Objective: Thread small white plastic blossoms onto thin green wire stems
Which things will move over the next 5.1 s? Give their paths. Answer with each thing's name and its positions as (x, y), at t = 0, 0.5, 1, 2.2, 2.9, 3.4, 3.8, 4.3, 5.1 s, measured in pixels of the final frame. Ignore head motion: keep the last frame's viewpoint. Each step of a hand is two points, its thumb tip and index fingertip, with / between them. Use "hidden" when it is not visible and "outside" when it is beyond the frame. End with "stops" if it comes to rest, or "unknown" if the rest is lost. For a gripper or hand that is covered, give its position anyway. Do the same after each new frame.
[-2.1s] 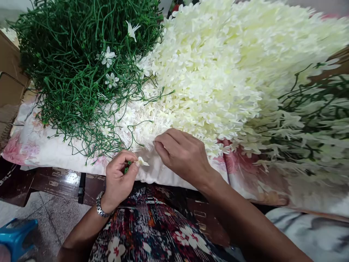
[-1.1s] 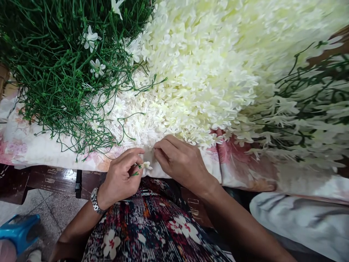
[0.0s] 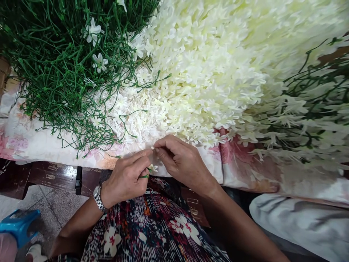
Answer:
thin green branched stem: (145, 175) (144, 173) (132, 160) (133, 165) (127, 162) (129, 164) (133, 166) (134, 167) (143, 176)
small white plastic blossom: (153, 168) (152, 166) (145, 156) (150, 161) (145, 163) (147, 163) (153, 165) stops
tiny white plastic stamen: (153, 148) (159, 148) (156, 173) hidden (152, 165) (153, 164) (155, 164) (158, 164) hidden
left hand: (143, 170)/(151, 174) (142, 168)/(152, 168) (143, 157)/(144, 160) (146, 163)/(149, 161) (144, 162)/(142, 164) (145, 162)/(146, 165) (150, 165)/(151, 168) (148, 165)/(152, 164) (142, 171)/(150, 175)
right hand: (161, 150)/(156, 149) (165, 149)/(160, 148) (163, 175)/(157, 171) (157, 164)/(151, 163) (145, 173)/(143, 156) (149, 174)/(147, 159) (153, 171)/(148, 163) (160, 166)/(156, 167) (163, 170)/(160, 171)

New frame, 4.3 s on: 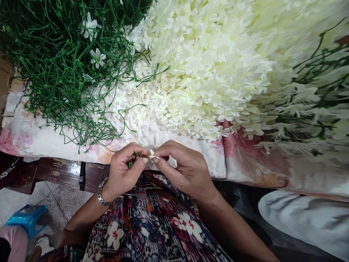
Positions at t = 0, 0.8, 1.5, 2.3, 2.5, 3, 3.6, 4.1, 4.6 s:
thin green branched stem: (133, 160) (142, 169) (143, 164) (143, 161) (135, 162) (140, 166) (143, 164) (143, 168) (150, 175)
small white plastic blossom: (152, 155) (152, 158) (151, 155) (149, 154) (151, 157) (152, 160) (151, 158) (156, 159) (164, 186)
left hand: (146, 158)/(151, 157) (142, 164)/(149, 168) (142, 159)/(148, 164) (142, 159)/(148, 163) (142, 158)/(150, 160) (144, 160)/(152, 162) (142, 159)/(151, 161) (142, 163)/(154, 147) (154, 171)/(162, 163)
right hand: (158, 159)/(154, 160) (161, 163)/(159, 164) (159, 157)/(156, 160) (157, 158)/(154, 160) (163, 165)/(157, 155) (160, 161)/(156, 163) (158, 159)/(153, 162) (171, 169)/(166, 157) (172, 185)/(164, 173)

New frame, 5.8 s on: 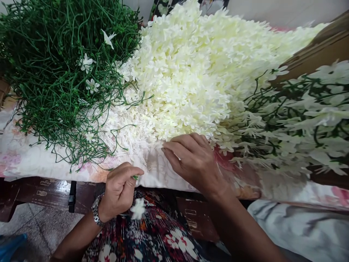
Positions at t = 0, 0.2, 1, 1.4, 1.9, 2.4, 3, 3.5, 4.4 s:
thin green branched stem: (135, 178) (128, 178) (124, 177) (126, 178) (127, 178) (125, 181) (128, 186) (126, 192) (139, 185)
small white plastic blossom: (138, 209) (143, 202) (138, 205) (139, 205) (140, 205) (140, 214) (143, 218) (144, 217) (145, 221)
small white plastic blossom: hidden hidden (139, 168) (141, 167) (140, 167) (143, 169) (145, 177) (147, 180) (156, 175)
tiny white plastic stamen: hidden hidden hidden hidden hidden (147, 172) (150, 176) (152, 179) hidden
left hand: (135, 176)/(146, 174) (139, 174)/(146, 172) (133, 171)/(135, 175) (136, 171)/(136, 175) (135, 171)/(136, 175) (140, 173)/(140, 178) (144, 180)/(144, 175) (145, 183)/(140, 166) (146, 183)/(148, 176)
right hand: (166, 148)/(165, 148) (171, 151)/(167, 150) (156, 151)/(151, 146) (158, 152)/(150, 146) (161, 157)/(159, 159) (152, 173)/(149, 172) (152, 180)/(147, 180) (147, 189)/(142, 168) (159, 180)/(158, 180)

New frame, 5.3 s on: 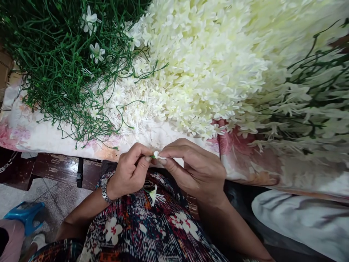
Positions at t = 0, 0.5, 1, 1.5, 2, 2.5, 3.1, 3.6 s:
small white plastic blossom: (153, 194) (148, 191) (150, 187) (147, 186) (149, 186) (150, 187) (147, 189) (151, 189)
small white plastic blossom: (156, 155) (155, 155) (154, 153) (153, 151) (153, 150) (151, 150) (153, 157) (157, 156)
right hand: (163, 161)/(159, 157) (165, 160)/(159, 158) (163, 158)/(158, 157) (157, 156)/(155, 154) (158, 156)/(155, 155) (157, 156)/(152, 156) (164, 163)/(158, 158) (163, 158)/(159, 160)

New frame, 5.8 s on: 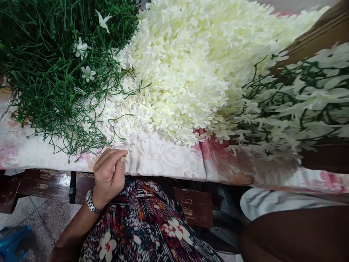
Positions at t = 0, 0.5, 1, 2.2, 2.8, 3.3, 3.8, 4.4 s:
small white plastic blossom: hidden hidden hidden (128, 155) (132, 149) (141, 155) (141, 163) (138, 162)
left hand: (123, 160)/(130, 153) (130, 162)/(139, 155) (139, 164)/(149, 156) (125, 156)/(124, 155) (131, 149)/(129, 148) (136, 162)/(142, 157) (136, 164)/(142, 161) (137, 164)/(137, 161)

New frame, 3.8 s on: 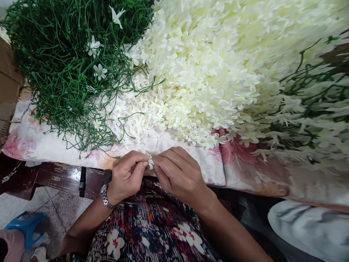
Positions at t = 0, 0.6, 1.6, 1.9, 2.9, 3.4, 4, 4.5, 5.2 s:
small white plastic blossom: (150, 162) (147, 162) (158, 152) (172, 144) (155, 158) (154, 163) (154, 165) (154, 163) (154, 161)
thin green branched stem: (129, 116) (129, 116) (129, 116) (132, 124) (149, 156) (152, 160) (151, 164) (151, 163) (137, 190)
left hand: (144, 163)/(151, 161) (146, 164)/(146, 160) (133, 138)/(141, 131) (135, 113)/(136, 117) (146, 155)/(155, 156) (147, 161)/(154, 162) (147, 162)/(153, 165) stops
right hand: (154, 163)/(151, 162) (153, 164)/(148, 163) (165, 153)/(164, 154) (177, 145)/(176, 144) (165, 158)/(163, 162) (160, 162)/(160, 165) (158, 165)/(156, 166) stops

